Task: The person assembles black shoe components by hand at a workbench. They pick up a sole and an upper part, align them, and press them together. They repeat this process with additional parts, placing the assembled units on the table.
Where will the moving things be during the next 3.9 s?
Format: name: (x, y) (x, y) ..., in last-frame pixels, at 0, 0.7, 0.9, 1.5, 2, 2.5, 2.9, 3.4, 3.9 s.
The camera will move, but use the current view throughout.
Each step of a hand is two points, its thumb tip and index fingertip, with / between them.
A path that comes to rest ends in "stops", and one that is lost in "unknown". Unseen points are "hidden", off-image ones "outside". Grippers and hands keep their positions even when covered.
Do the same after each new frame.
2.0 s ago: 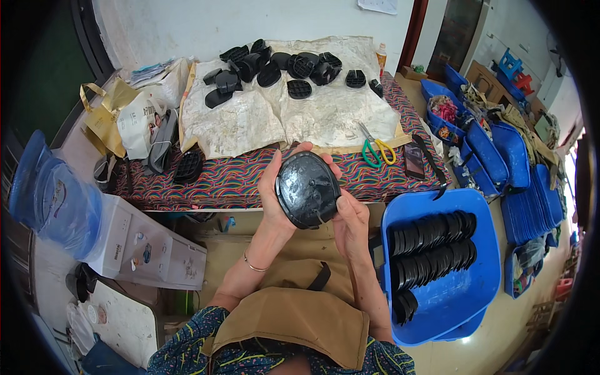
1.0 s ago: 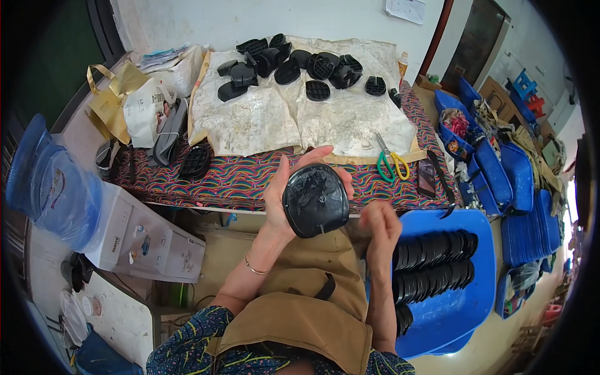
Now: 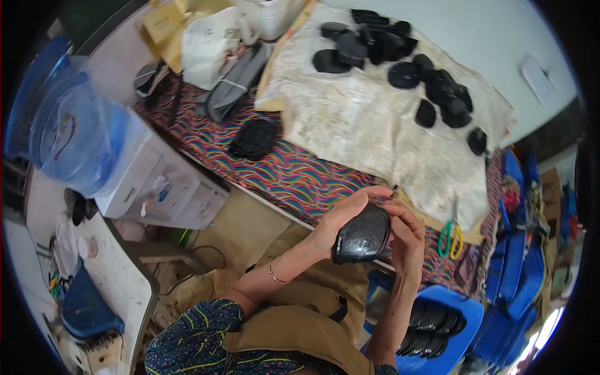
black plastic heel piece with wrapped edge: (362, 234) (265, 136) (261, 130) (251, 137) stops
left hand: (358, 194)/(385, 192) (272, 117)/(252, 99) (272, 123)/(250, 109) (245, 100)/(235, 86) (247, 105)/(235, 91) (251, 105)/(234, 96) stops
right hand: (388, 222)/(387, 212) (438, 321)/(473, 289) (441, 321)/(461, 304) (423, 336)/(433, 325) (307, 121)/(303, 116) (252, 84)/(239, 77) (254, 82)/(249, 80) (261, 76)/(255, 70) (261, 74)/(254, 66)

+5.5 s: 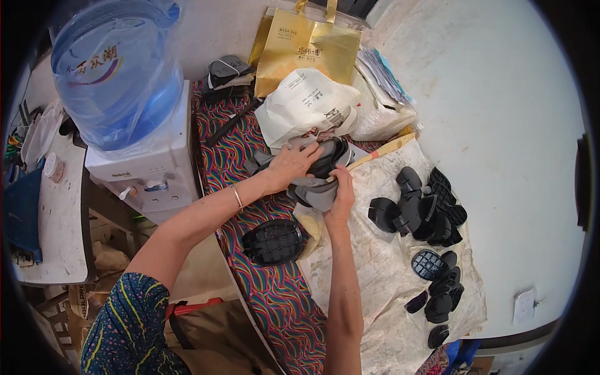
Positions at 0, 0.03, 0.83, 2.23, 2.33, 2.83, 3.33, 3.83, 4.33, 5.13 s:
bunch of grey strips: (316, 193) (316, 194) (386, 316) (339, 370) (336, 372) (334, 372) (322, 361) (323, 358) outside (317, 363)
left hand: (308, 178)/(321, 149) (308, 178)/(320, 149) (312, 171)/(320, 145) outside outside outside outside/(350, 370) outside/(338, 373) outside outside/(343, 371)
right hand: (327, 187)/(334, 174) (327, 187)/(334, 174) (426, 314)/(418, 303) outside outside outside outside outside outside outside

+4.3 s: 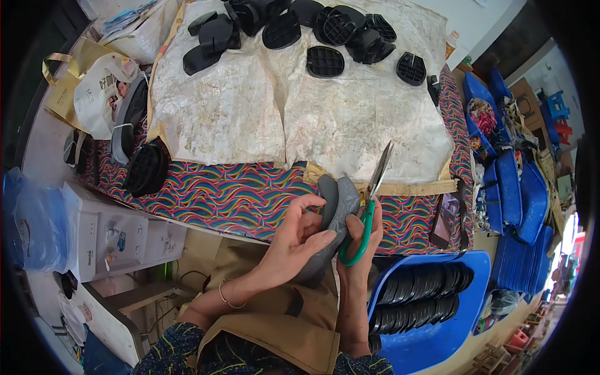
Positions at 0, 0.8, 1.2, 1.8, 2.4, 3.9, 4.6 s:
bunch of grey strips: (330, 223) (302, 212) (297, 212) (311, 232) (312, 224) (407, 182) (407, 182)
single grey strip: (339, 217) (312, 211) (308, 210) (321, 231) (324, 226) (417, 245) (323, 219)
green and yellow scissors: (367, 206) (343, 234) (349, 237) (361, 241) (422, 163) (428, 180) (428, 180)
left hand: (329, 234)/(321, 200) (317, 222)/(313, 194) (314, 218)/(311, 197) (319, 247)/(320, 225) (330, 232)/(336, 206) (411, 136)/(404, 113) (321, 225)/(336, 201)
right hand: (346, 215)/(367, 194) (331, 249)/(361, 223) (338, 251)/(366, 224) (354, 238)/(379, 215) (424, 171)/(436, 161) (426, 241)/(433, 236) (328, 227)/(339, 216)

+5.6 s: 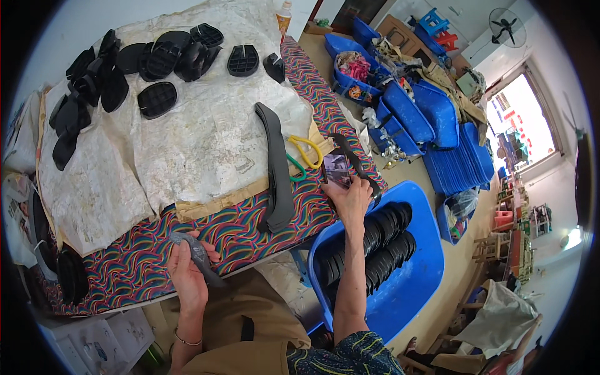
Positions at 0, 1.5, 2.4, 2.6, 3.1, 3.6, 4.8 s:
single grey strip: (199, 257) (196, 255) (198, 255) (198, 252) (201, 247) (187, 252) (180, 240)
black smartphone: (337, 172) (338, 173) (360, 161) (352, 154) (348, 169) stops
left hand: (181, 243)/(195, 233) (179, 242)/(191, 234) (179, 242)/(191, 231) (181, 238)/(194, 223) (195, 240)/(199, 213) (175, 247)/(185, 218) (174, 244)/(184, 216)
right hand: (326, 189)/(356, 176) (329, 188)/(357, 173) (346, 177)/(375, 166) (343, 170)/(373, 158) (225, 237)/(223, 227) (196, 245)/(189, 233) (188, 245)/(186, 242)

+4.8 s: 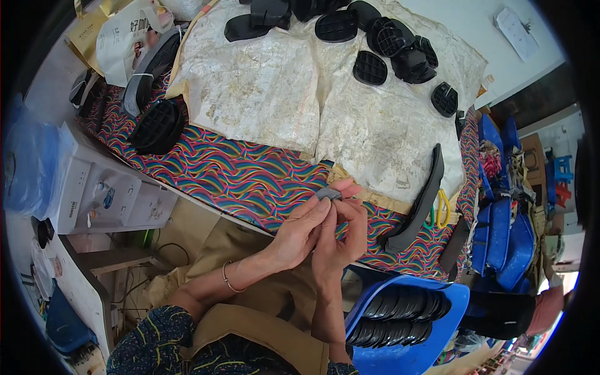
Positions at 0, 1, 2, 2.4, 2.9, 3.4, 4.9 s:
single grey strip: (328, 199) (329, 224) (144, 135) (276, 266) (339, 253) (291, 246) (283, 166)
left hand: (325, 199)/(347, 183) (332, 201)/(352, 196) (116, 85)/(120, 77) (316, 221)/(327, 233) (280, 262)/(303, 243) (251, 207)/(274, 194) (277, 21)/(269, 1)
right hand: (330, 207)/(335, 205) (341, 210)/(344, 209) (319, 312)/(318, 305) (319, 237)/(321, 219) (417, 247)/(414, 249) (352, 291)/(346, 290) (284, 171)/(284, 163)

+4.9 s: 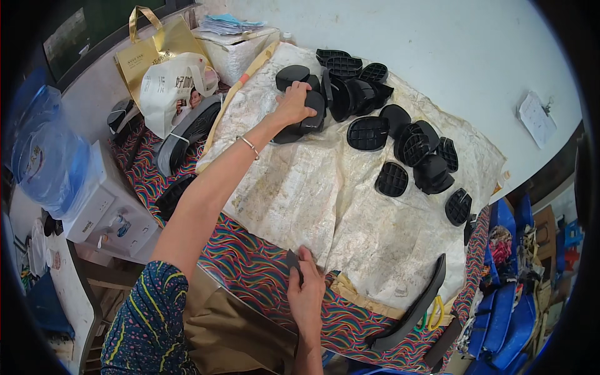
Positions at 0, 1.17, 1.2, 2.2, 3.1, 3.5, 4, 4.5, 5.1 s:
single grey strip: (294, 265) (298, 264) (298, 264) outside (332, 318) (332, 316) (331, 318) (328, 318) (325, 328)
black plastic heel piece with grid: (310, 109) (312, 105) (310, 105) (284, 301) (286, 304) (299, 318) (304, 315) (306, 314) (310, 310)
left hand: (314, 113)/(309, 89) (322, 117)/(315, 98) (320, 117)/(314, 97) (290, 343)/(289, 332) (289, 302)/(290, 269) (309, 309)/(315, 298) (311, 305)/(319, 297) (311, 300)/(317, 294) (314, 297)/(320, 290)
right hand: (294, 270)/(296, 263) (298, 267)/(300, 257) (298, 267)/(300, 257) outside/(420, 372) (336, 311)/(328, 315) (332, 312)/(326, 309) (331, 315)/(330, 304) (326, 322)/(324, 313) (317, 340)/(315, 334)

